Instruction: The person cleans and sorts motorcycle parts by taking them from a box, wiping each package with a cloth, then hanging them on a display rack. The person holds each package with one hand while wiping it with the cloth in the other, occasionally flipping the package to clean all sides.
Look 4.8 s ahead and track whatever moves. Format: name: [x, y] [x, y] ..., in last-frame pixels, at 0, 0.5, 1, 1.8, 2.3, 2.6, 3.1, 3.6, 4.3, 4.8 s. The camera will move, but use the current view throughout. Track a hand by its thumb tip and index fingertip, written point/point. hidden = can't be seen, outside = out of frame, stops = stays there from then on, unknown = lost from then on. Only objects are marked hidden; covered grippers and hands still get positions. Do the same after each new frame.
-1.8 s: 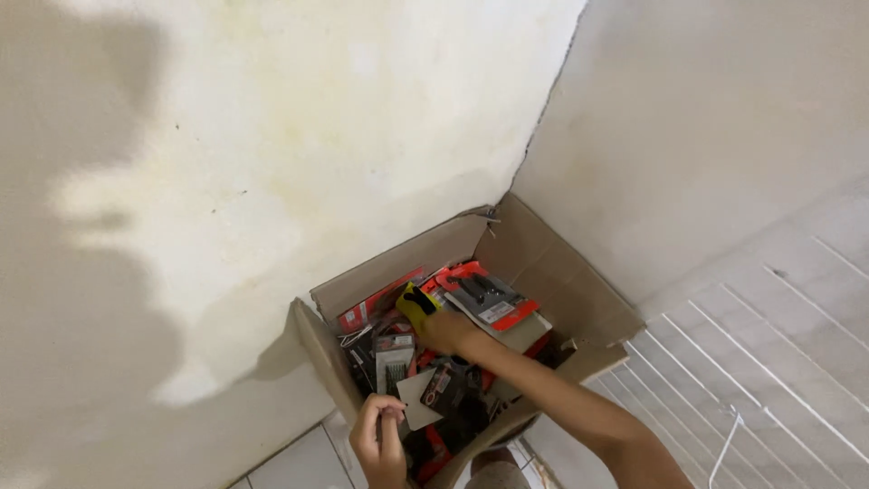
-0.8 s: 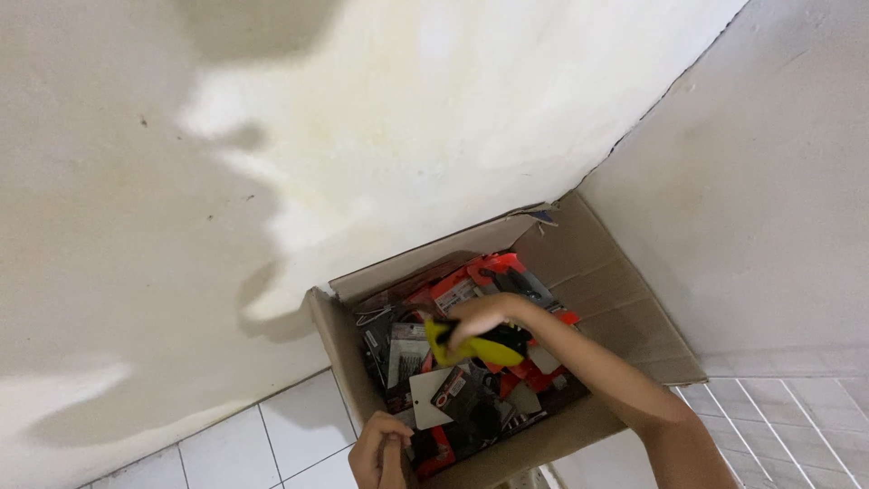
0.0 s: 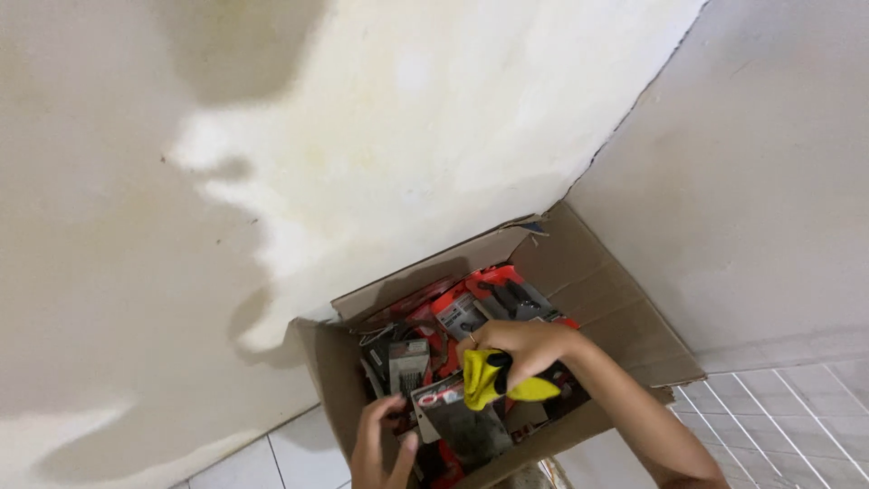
yellow and black cloth: [497, 378] [489, 367] [459, 377] [438, 353] [456, 357] [462, 367] [450, 372] [444, 377] [447, 399] [403, 447]
gray blister package with red logo and white back: [460, 420] [434, 392] [434, 392] [431, 395] [425, 389] [426, 394] [425, 398] [396, 377] [359, 392] [398, 402]
left hand: [404, 421]/[389, 401] [431, 410]/[417, 371] [429, 407]/[410, 365] [441, 413]/[410, 354] [438, 416]/[402, 353] [433, 416]/[398, 355] [442, 423]/[402, 363] [410, 403]/[362, 360] [331, 402]/[366, 357] [339, 417]/[398, 370]
right hand: [505, 399]/[478, 385] [479, 362]/[480, 320] [478, 381]/[451, 354] [451, 372]/[438, 332] [475, 378]/[447, 346] [480, 388]/[451, 355] [478, 392]/[437, 365] [465, 404]/[443, 368] [451, 434]/[439, 388] [413, 464]/[398, 422]

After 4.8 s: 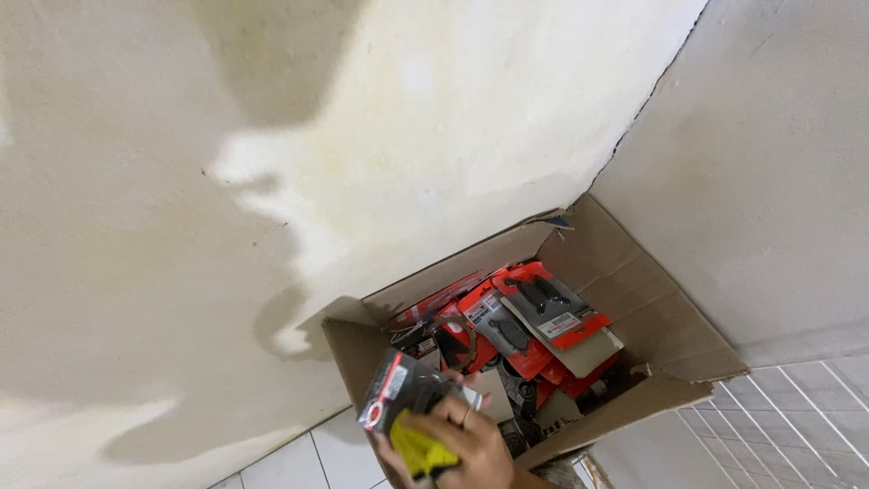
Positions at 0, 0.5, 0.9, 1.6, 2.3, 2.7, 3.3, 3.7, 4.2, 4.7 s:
yellow and black cloth: [422, 447] [460, 431] [474, 408] [469, 438] [473, 364] [452, 381] [453, 378] [431, 425] [437, 457] [474, 417]
gray blister package with red logo and white back: [418, 403] [405, 411] [411, 406] [457, 390] [448, 406] [442, 413] [429, 403] [418, 385] [393, 398] [417, 409]
left hand: [358, 414]/[415, 370] [372, 432]/[410, 383] [373, 422]/[395, 387] [434, 390]/[471, 388] [415, 389]/[433, 353] [414, 397]/[435, 358] [398, 401]/[413, 348] [385, 390]/[402, 336] [328, 413]/[377, 351] [363, 413]/[418, 353]
right hand: [429, 460]/[413, 419] [456, 431]/[451, 397] [476, 414]/[465, 377] [470, 452]/[454, 412] [467, 386]/[463, 346] [457, 391]/[453, 358] [450, 396]/[451, 362] [438, 430]/[434, 399] [447, 451]/[446, 432] [470, 425]/[476, 388]

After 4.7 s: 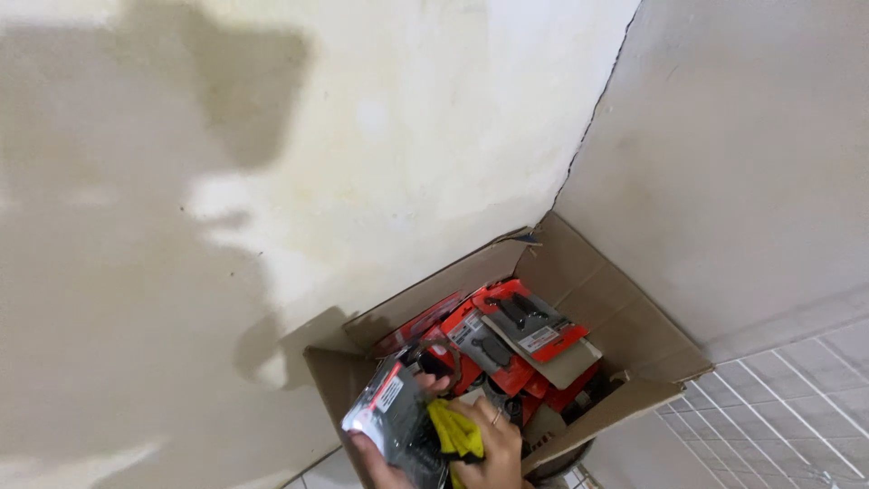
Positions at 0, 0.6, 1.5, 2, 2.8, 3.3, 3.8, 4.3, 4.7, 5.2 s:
yellow and black cloth: [455, 431] [447, 418] [422, 422] [441, 389] [438, 400] [430, 452] [447, 459] [472, 431] [460, 431] [422, 478]
gray blister package with red logo and white back: [398, 427] [390, 426] [423, 447] [411, 434] [391, 411] [355, 402] [383, 395] [362, 413] [373, 408] [390, 404]
left hand: [343, 434]/[397, 372] [334, 439]/[395, 373] [381, 421]/[408, 376] unknown
right hand: [452, 439]/[455, 402] [447, 431]/[438, 392] [426, 408]/[413, 388] [427, 407]/[425, 374] [443, 425]/[430, 381] [421, 463]/[419, 426] [431, 455]/[437, 437] [458, 429]/[460, 404] [451, 440]/[447, 409] [433, 469]/[426, 427]

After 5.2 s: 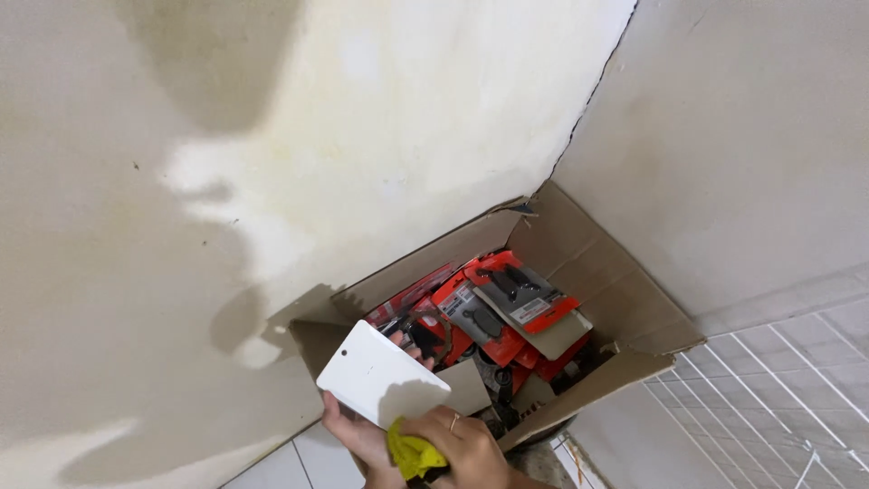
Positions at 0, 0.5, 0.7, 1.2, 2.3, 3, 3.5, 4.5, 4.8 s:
yellow and black cloth: [415, 452] [430, 393] [419, 384] [402, 407] [404, 416] [404, 417] [411, 344] [380, 391] [386, 391]
gray blister package with red logo and white back: [383, 379] [399, 395] [421, 378] [399, 381] [382, 387] [395, 383] [407, 391] [388, 380] [392, 378]
left hand: [326, 395]/[370, 336] [345, 392]/[393, 344] [378, 395]/[408, 360] [363, 429]/[389, 383] [330, 392]/[380, 348] [346, 394]/[387, 360] [355, 385]/[392, 351] [351, 404]/[375, 366] [355, 403]/[377, 367]
right hand: [427, 443]/[420, 403] [426, 410]/[417, 377] [413, 399]/[405, 367] [389, 399]/[402, 368] [404, 413]/[402, 385] [401, 413]/[410, 376] [383, 359]/[393, 340] [368, 374]/[374, 360] [374, 377]/[378, 365]

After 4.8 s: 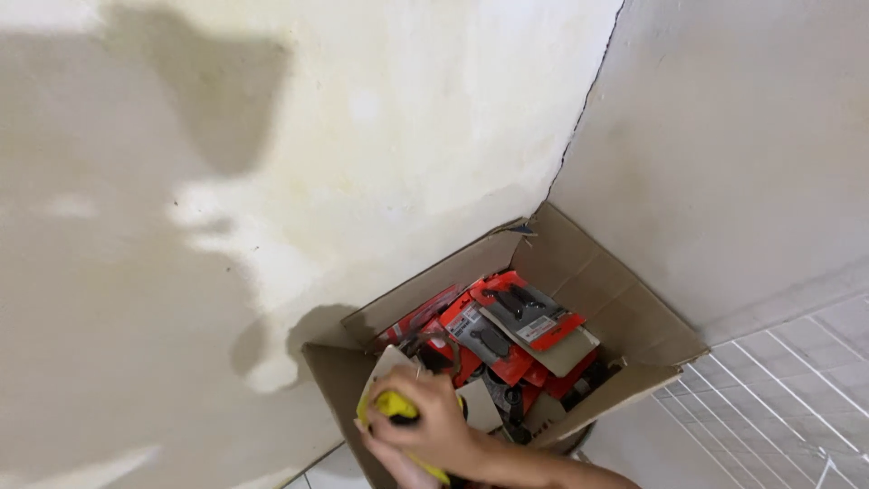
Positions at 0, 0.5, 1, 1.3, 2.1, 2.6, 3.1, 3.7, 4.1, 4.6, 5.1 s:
yellow and black cloth: [394, 406] [419, 379] [390, 452] [410, 442] [422, 348] [426, 377] [415, 355] [454, 406] [450, 456] [402, 416] [401, 389]
gray blister package with red logo and white back: [401, 399] [389, 419] [367, 412] [385, 410] [418, 421] [390, 409] [429, 424] [372, 383] [357, 406] [379, 414] [414, 426]
left hand: [365, 425]/[386, 390] [332, 474]/[359, 415] [270, 482]/[319, 409] [317, 421]/[368, 372] [371, 411]/[401, 383] [330, 417]/[370, 372] [386, 421]/[409, 389] [302, 396]/[335, 359] [321, 395]/[343, 346] [319, 421]/[362, 347] [366, 406]/[397, 371]
right hand: [382, 392]/[384, 381] [394, 390]/[398, 381] [379, 447]/[385, 439] [392, 430]/[398, 426] [401, 348]/[408, 344] [421, 376]/[424, 365] [402, 359]/[411, 347] [429, 410]/[436, 383] [431, 473]/[427, 445] [385, 422]/[376, 401] [390, 399]/[377, 381]

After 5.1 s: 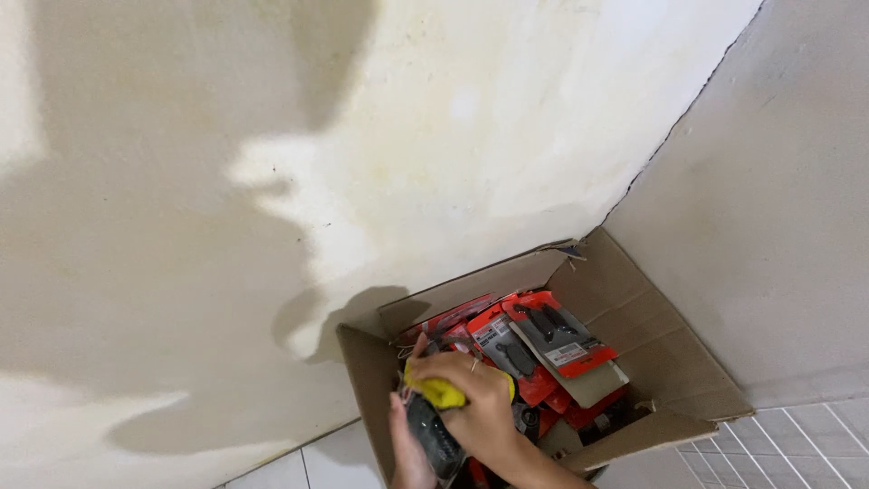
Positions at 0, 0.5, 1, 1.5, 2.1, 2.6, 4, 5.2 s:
yellow and black cloth: [440, 390] [437, 406] [439, 404] [456, 396] [465, 431] [454, 476] [483, 433] [457, 467]
gray blister package with red logo and white back: [433, 425] [429, 432] [429, 427] [433, 422] [441, 424] [408, 412] [411, 425] [438, 405]
left hand: [389, 396]/[423, 367] [391, 386]/[428, 346] [388, 385]/[428, 349] [389, 386]/[426, 342] [412, 393]/[441, 342] [361, 429]/[378, 350] [361, 413]/[389, 348] [391, 397]/[437, 343]
right hand: [426, 397]/[418, 377] [427, 403]/[420, 390] [441, 400]/[424, 385] [464, 401]/[446, 376] [452, 430]/[446, 412] [430, 460]/[442, 456] [460, 416]/[471, 409] [433, 445]/[445, 441]

